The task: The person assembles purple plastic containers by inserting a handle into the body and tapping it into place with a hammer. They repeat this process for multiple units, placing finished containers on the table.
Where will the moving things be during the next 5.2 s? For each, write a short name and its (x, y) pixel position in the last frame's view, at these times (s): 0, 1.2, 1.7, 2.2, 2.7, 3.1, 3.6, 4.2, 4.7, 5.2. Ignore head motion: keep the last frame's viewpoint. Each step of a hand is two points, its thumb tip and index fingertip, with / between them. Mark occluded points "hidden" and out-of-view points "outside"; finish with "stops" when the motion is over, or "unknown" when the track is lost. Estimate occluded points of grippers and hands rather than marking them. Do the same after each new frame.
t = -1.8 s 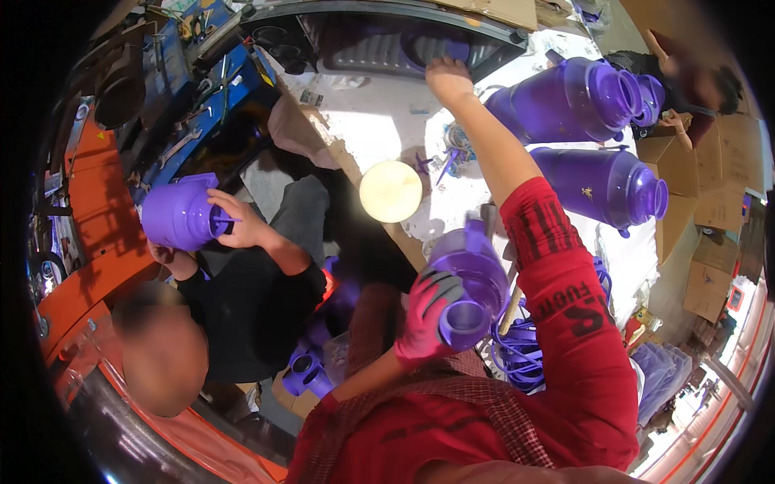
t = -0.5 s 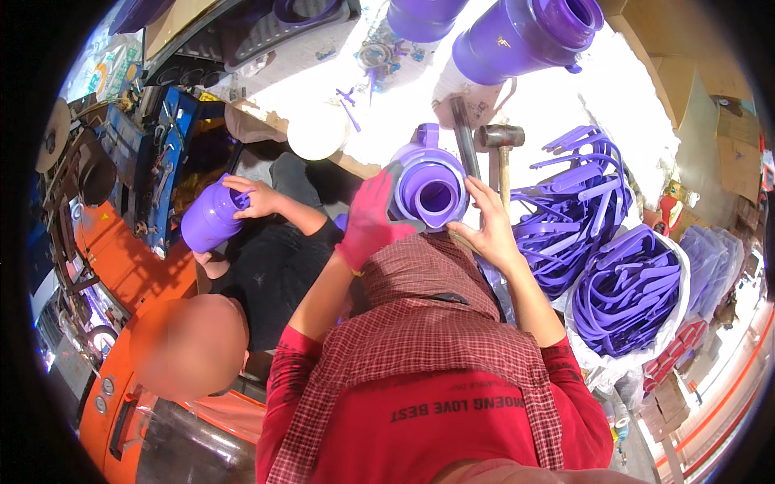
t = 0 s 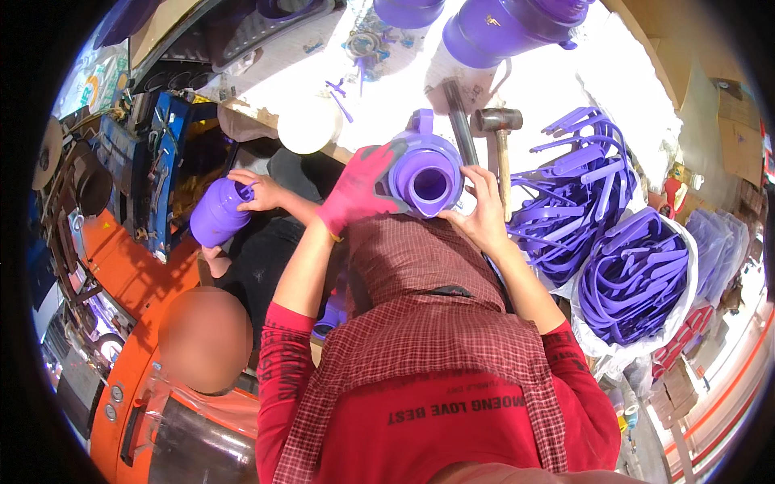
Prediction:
left hand: (396, 207)/(402, 147) (401, 211)/(400, 150) (406, 201)/(405, 148) (409, 198)/(402, 137) (408, 210)/(401, 157) (406, 204)/(399, 149) (409, 206)/(391, 147) (408, 210)/(384, 159) (408, 209)/(389, 164) (369, 180)/(345, 141)
right hand: (440, 215)/(464, 161) (447, 213)/(459, 153) (449, 201)/(459, 146) (448, 200)/(457, 137) (449, 178)/(461, 149) (437, 180)/(456, 145) (449, 154)/(450, 129) (448, 205)/(442, 134) (450, 203)/(443, 134) (472, 180)/(499, 135)

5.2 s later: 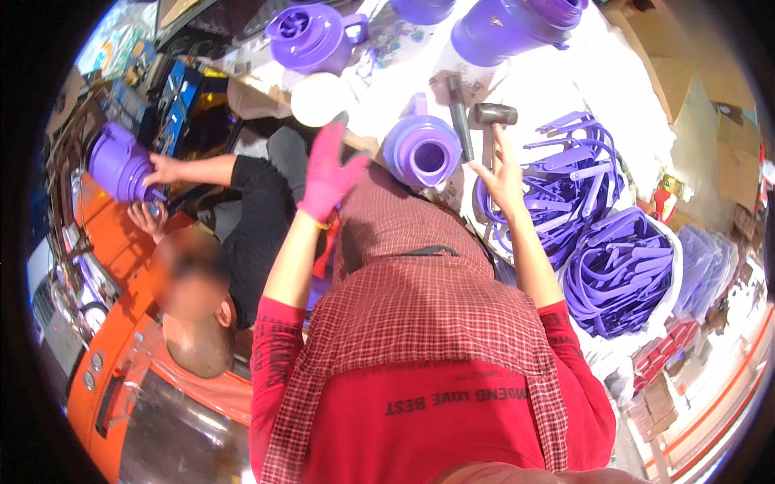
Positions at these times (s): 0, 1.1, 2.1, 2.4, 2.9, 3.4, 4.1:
purple thermos body with spout: (423, 148) (423, 148) (423, 148) (423, 148) (423, 148) (409, 149) (374, 157)
wooden-handled mallet: (494, 119) (541, 174) (443, 195) (531, 133) (488, 116) stops
white cylindrical pressing block: (321, 99) (340, 122) (438, 158) (455, 166) (323, 115) (342, 117) (342, 117)
left hand: (371, 156)/(352, 118) (354, 152)/(322, 87) (427, 196)/(430, 125) (448, 215)/(479, 151) (352, 138)/(322, 92) (367, 211)/(351, 203) (331, 231)/(320, 220)
right hand: (467, 168)/(494, 128) (509, 189)/(514, 180) (448, 226)/(459, 195) (514, 155)/(525, 149) (457, 166)/(464, 125) (432, 176)/(433, 157) (401, 213)/(379, 197)

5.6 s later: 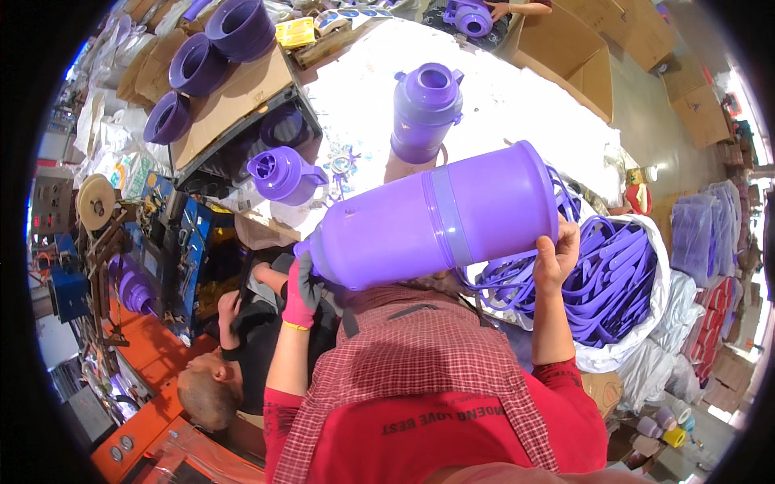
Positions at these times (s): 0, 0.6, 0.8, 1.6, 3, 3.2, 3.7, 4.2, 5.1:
purple thermos body with spout: (378, 234) (368, 236) (343, 243) (331, 259) (381, 278) (392, 283) (384, 286) (395, 288) (393, 300)
purple plastic collar ring: (320, 253) (313, 256) (284, 263) (278, 279) (375, 286) (388, 289) (382, 293) (399, 291) (398, 310)
purple thermos base section: (503, 202) (502, 199) (482, 211) (459, 222) (396, 250) (410, 250) (399, 247) (389, 246) (381, 245)
purple U-shaped carrying handle: hidden hidden hidden hidden (481, 182) (478, 134) (389, 200) (373, 206) (379, 191)
left hand: (310, 263)/(309, 243) (285, 259)/(286, 237) (261, 257)/(267, 236) (254, 266)/(262, 254) (386, 312)/(388, 289) (376, 311)/(364, 269) (341, 254)/(345, 240) (343, 259)/(351, 242) (348, 278)/(339, 249)
right hand: (540, 238)/(552, 238) (535, 218)/(540, 228) (532, 225)/(533, 222) (516, 241)/(502, 222) (493, 224)/(497, 223) (506, 212)/(481, 204) (405, 233)/(395, 225) (407, 240)/(403, 229) (440, 236)/(422, 229)

